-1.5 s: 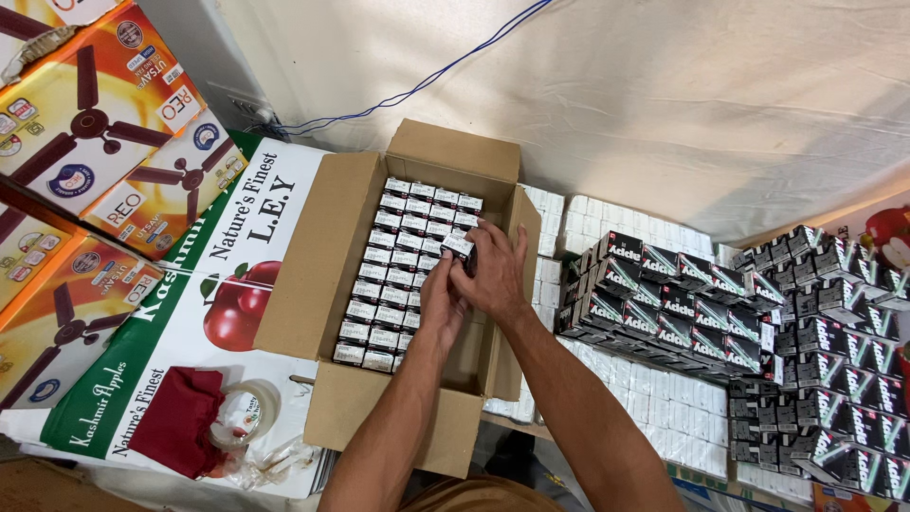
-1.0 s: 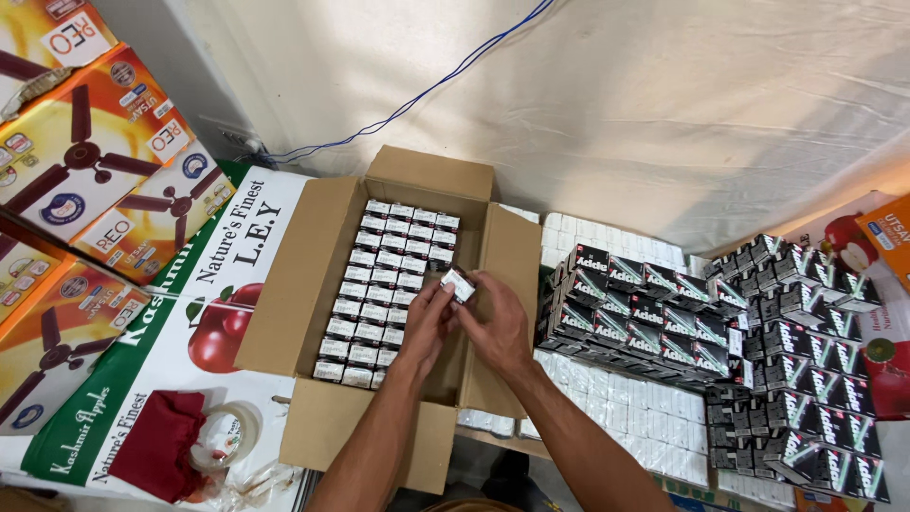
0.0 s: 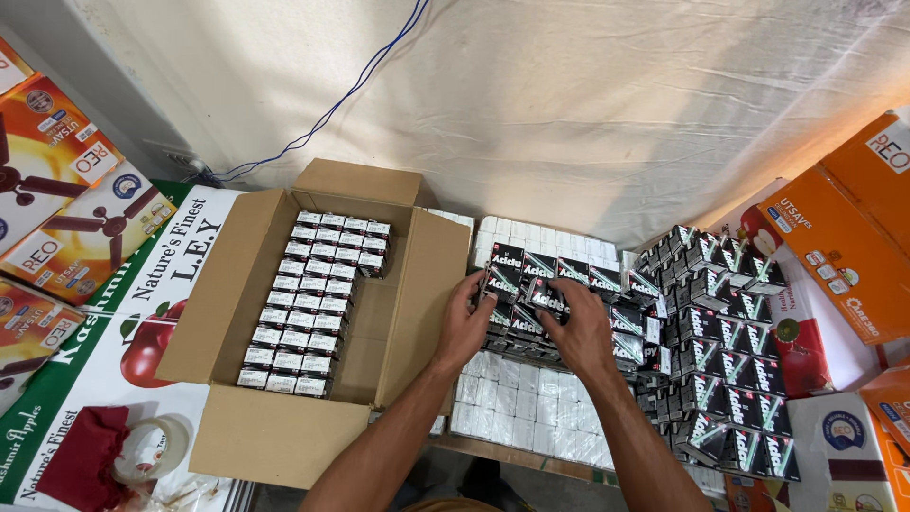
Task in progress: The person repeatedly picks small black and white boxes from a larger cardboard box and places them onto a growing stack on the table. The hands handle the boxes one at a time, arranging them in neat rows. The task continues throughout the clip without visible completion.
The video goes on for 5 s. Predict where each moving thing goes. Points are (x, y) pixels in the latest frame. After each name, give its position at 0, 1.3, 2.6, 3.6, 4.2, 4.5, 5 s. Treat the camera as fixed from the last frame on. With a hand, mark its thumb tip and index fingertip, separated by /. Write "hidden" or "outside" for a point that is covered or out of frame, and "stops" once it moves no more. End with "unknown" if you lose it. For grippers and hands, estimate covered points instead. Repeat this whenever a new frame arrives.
small black and white Acide box: (370, 263) (370, 263) (365, 266) (563, 336) (570, 298) stops
left hand: (491, 295)/(483, 272) (442, 301)/(440, 278) (355, 272)/(366, 275) (521, 339)/(543, 352) (499, 303)/(490, 283) (536, 306)/(497, 252) (520, 302)/(499, 259)
right hand: (543, 313)/(550, 282) (456, 334)/(446, 324) (364, 276)/(374, 261) (559, 360)/(573, 319) (589, 311)/(592, 289) (566, 324)/(587, 255) (544, 313)/(554, 252)

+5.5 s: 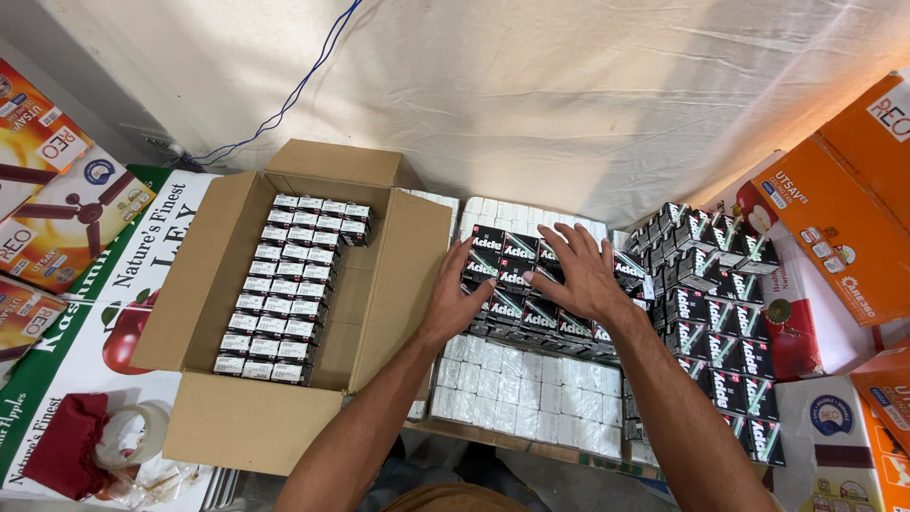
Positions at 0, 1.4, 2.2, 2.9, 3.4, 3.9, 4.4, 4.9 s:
small black and white Acide box: (353, 230) (354, 234) (389, 253) (591, 321) (584, 286) stops
left hand: (494, 284)/(472, 240) (301, 234)/(328, 238) (361, 250)/(371, 256) (545, 349)/(548, 332) (556, 337)/(564, 294) (555, 339)/(564, 296) (542, 325)/(548, 288) (424, 299)/(422, 267)
right hand: (524, 277)/(538, 227) (362, 248)/(368, 228) (371, 273)/(377, 224) (589, 346)/(596, 305) (587, 305)/(589, 273) (588, 306)/(590, 275) (588, 295)/(588, 255) (452, 282)/(445, 247)

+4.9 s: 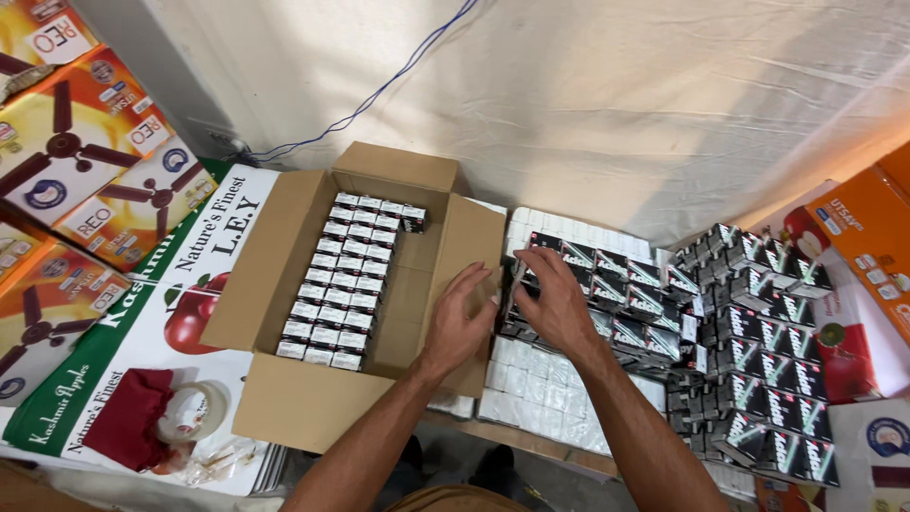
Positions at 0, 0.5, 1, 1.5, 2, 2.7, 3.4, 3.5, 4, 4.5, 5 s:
small black and white Acide box: (414, 216) (414, 216) (409, 215) (403, 209) (433, 234) (573, 317) (685, 309) stops
left hand: (495, 298)/(491, 269) (399, 258)/(401, 251) (374, 204)/(397, 218) (400, 213)/(396, 222) (421, 222)/(434, 234) (561, 316)/(568, 322) (653, 320)/(661, 310) (646, 312)/(657, 304) (616, 303)/(624, 302) (566, 300)/(574, 299) (460, 293)/(468, 288)
right hand: (520, 285)/(515, 251) (404, 266)/(396, 248) (413, 229)/(408, 206) (415, 224)/(401, 184) (429, 247)/(430, 211) (573, 338)/(580, 303) (690, 330)/(692, 294) (683, 327)/(685, 292) (680, 332)/(681, 301) (629, 317)/(619, 297) (477, 317)/(470, 306)

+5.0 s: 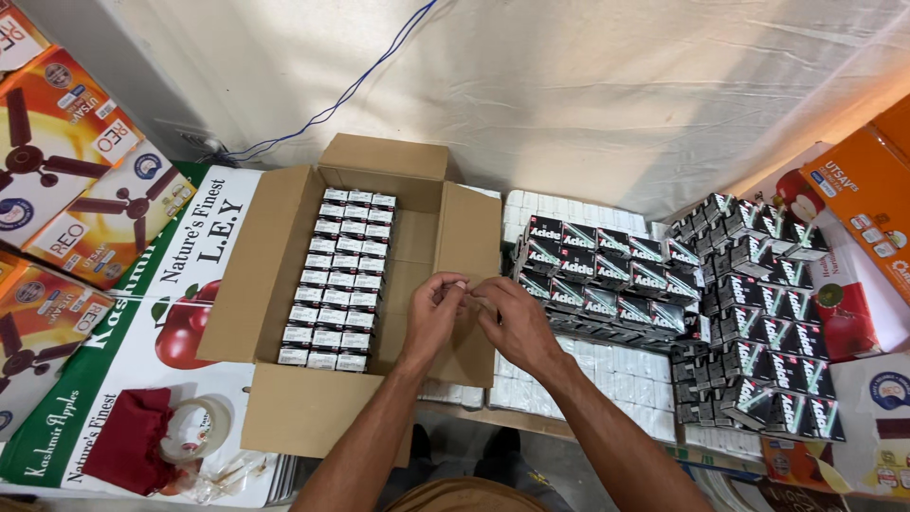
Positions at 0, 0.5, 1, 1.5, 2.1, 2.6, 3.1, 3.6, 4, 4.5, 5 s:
small black and white Acide box: (351, 363) (351, 363) (351, 363) (356, 355) (397, 317) (502, 306) (625, 336) (683, 319) (680, 316) (683, 312) (701, 318)
left hand: (461, 286)/(469, 281) (385, 281)/(385, 265) (345, 316)/(345, 311) (352, 312)/(353, 307) (390, 312)/(396, 300) (483, 293)/(491, 297) (609, 323)/(610, 325) (654, 339)/(655, 338) (645, 337)/(651, 339) (641, 341)/(647, 343) (656, 345)/(652, 336)
right hand: (481, 310)/(472, 299) (417, 272)/(406, 259) (343, 347)/(367, 344) (342, 365)/(369, 341) (381, 332)/(400, 311) (491, 322)/(511, 278) (619, 357)/(633, 310) (683, 338)/(688, 302) (694, 335)/(694, 303) (687, 338)/(698, 300) (714, 334)/(729, 312)

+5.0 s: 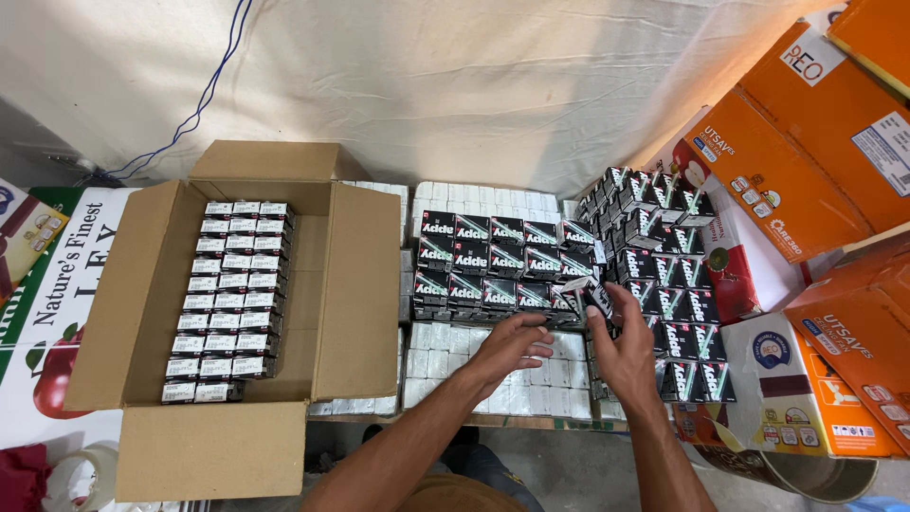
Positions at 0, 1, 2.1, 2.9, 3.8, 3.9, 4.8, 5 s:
small black and white Acide box: (249, 367) (249, 367) (249, 367) (251, 364) (244, 324) (266, 322) (518, 297) (526, 290)
left hand: (543, 330)/(545, 319) (562, 308)/(547, 297) (329, 316)/(337, 301) (225, 376)/(230, 361) (245, 349)/(221, 305) (269, 352)/(247, 301) (510, 330)/(493, 284) (517, 323)/(501, 277)
right hand: (593, 313)/(608, 288) (583, 304)/(593, 290) (381, 334)/(372, 315) (254, 377)/(249, 356) (234, 341)/(244, 307) (253, 346)/(268, 304) (521, 314)/(527, 285) (530, 308)/(535, 281)

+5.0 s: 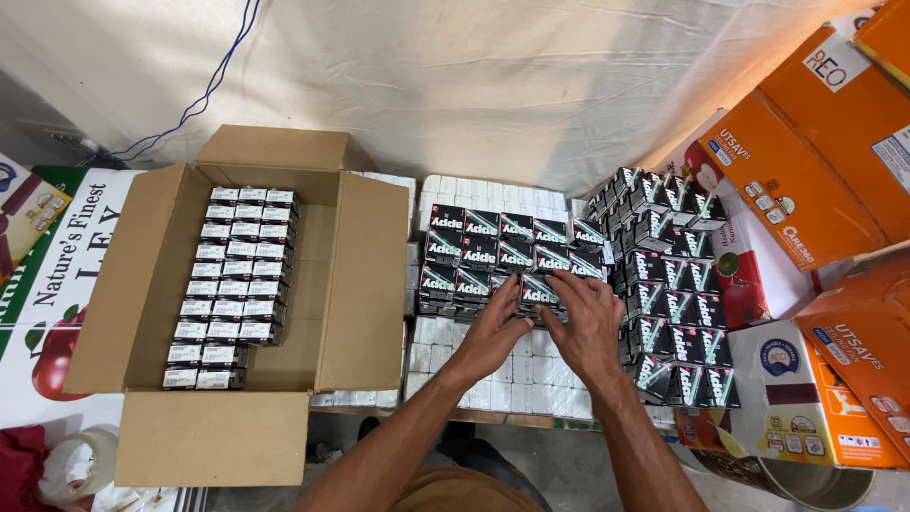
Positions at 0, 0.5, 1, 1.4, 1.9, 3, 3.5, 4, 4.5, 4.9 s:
small black and white Acide box: (255, 331) (255, 331) (255, 331) (255, 331) (255, 331) (261, 332) (241, 328) (256, 318) (421, 316) (501, 292)
left hand: (531, 323)/(514, 276) (539, 325)/(524, 275) (491, 322)/(498, 291) (379, 320)/(392, 303) (224, 344)/(227, 327) (242, 357)/(250, 334) (232, 346)/(220, 320) (260, 348)/(244, 292) (402, 341)/(403, 295) (483, 303)/(482, 288)
right hand: (542, 308)/(548, 281) (551, 307)/(550, 287) (514, 309)/(505, 293) (398, 331)/(386, 312) (275, 335)/(261, 319) (260, 352)/(286, 337) (243, 341)/(261, 320) (266, 347)/(275, 299) (433, 343)/(438, 301) (514, 317)/(519, 282)

